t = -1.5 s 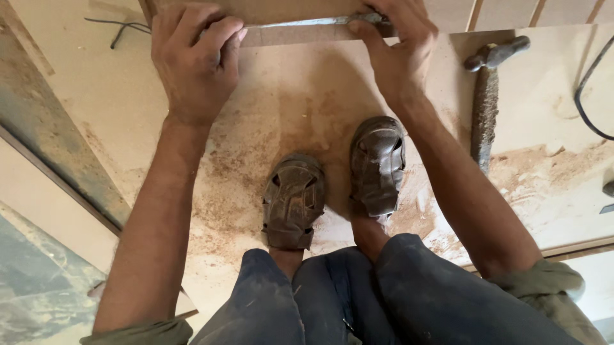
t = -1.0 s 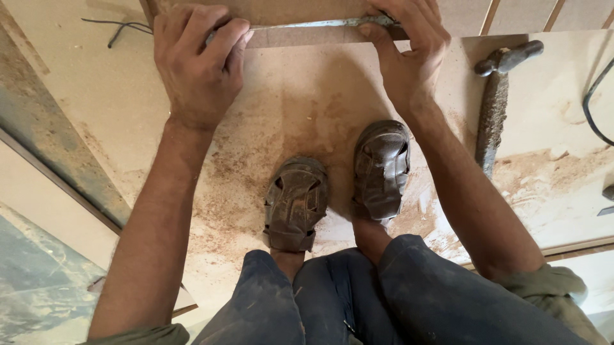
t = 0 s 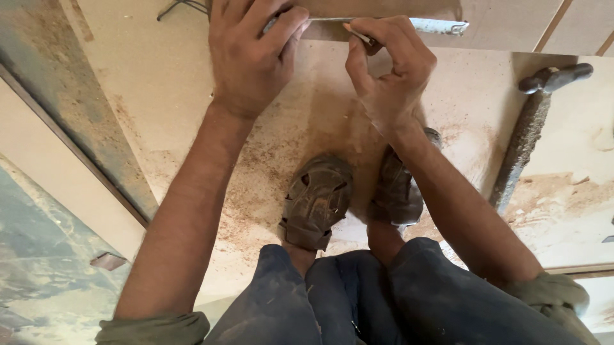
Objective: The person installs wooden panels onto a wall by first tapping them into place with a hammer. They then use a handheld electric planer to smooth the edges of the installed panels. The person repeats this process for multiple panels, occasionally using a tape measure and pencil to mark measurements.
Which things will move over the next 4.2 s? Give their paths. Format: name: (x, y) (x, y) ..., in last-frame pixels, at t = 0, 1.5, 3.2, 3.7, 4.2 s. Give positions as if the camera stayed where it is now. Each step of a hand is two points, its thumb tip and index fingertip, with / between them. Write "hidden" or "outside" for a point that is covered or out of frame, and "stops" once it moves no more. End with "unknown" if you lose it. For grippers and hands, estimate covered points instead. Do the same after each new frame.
long light wooden plank: (149, 62) (149, 62) (149, 62) outside hidden
white tape measure: (321, 20) (319, 21) (285, 162) stops
left hand: (294, 25)/(297, 18) (301, 25)/(303, 20) (229, 54)/(93, 15) (213, 22)/outside outside
right hand: (356, 38)/(357, 25) (365, 35)/(363, 26) outside unknown

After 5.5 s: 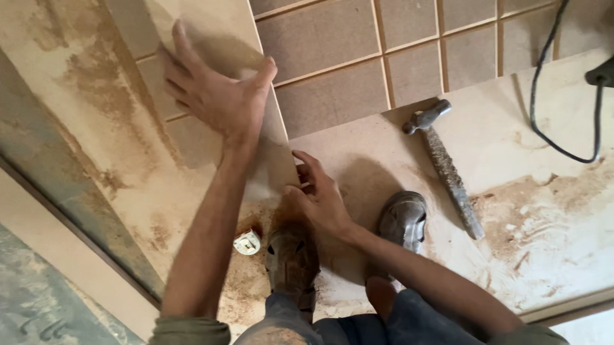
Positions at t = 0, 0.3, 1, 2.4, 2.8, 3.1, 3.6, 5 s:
long light wooden plank: (221, 43) (257, 108) (262, 108) (258, 99) (264, 106) (265, 104) (266, 104) outside
ball-peen hammer: (442, 161) (442, 161) (442, 161) (442, 161) (442, 161) (442, 161) (442, 161) outside
left hand: (267, 61)/(173, 23) (259, 44)/(147, 13) (281, 53)/(182, 35) (280, 9)/outside (280, 7)/outside (278, 11)/outside (277, 9)/outside (292, 16)/outside
right hand: (287, 190)/(294, 151) (297, 175)/(302, 148) (297, 176)/(304, 142) (298, 179)/(307, 147) (299, 180)/(306, 147) (301, 181)/(305, 147) (302, 181)/(306, 147) (341, 31)/(356, 8)

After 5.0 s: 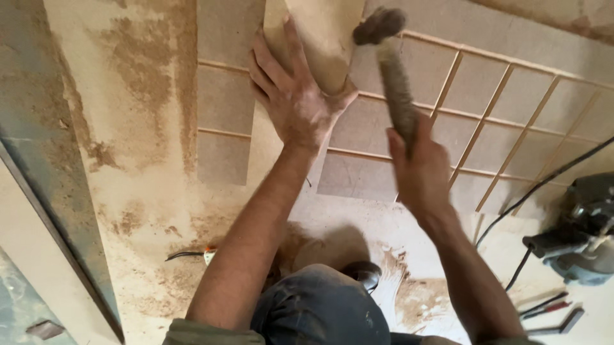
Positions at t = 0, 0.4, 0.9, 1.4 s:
long light wooden plank: (321, 43) (322, 41) (321, 50) (292, 167)
ball-peen hammer: (395, 86) (402, 89) (404, 135) (406, 211)
left hand: (358, 85)/(286, 21) (358, 85)/(287, 19) (354, 82)/(285, 15) (333, 125)/(271, 87)
right hand: (397, 137)/(415, 120) (407, 143)/(425, 129) (393, 168)/(408, 163) (391, 229)/(395, 228)

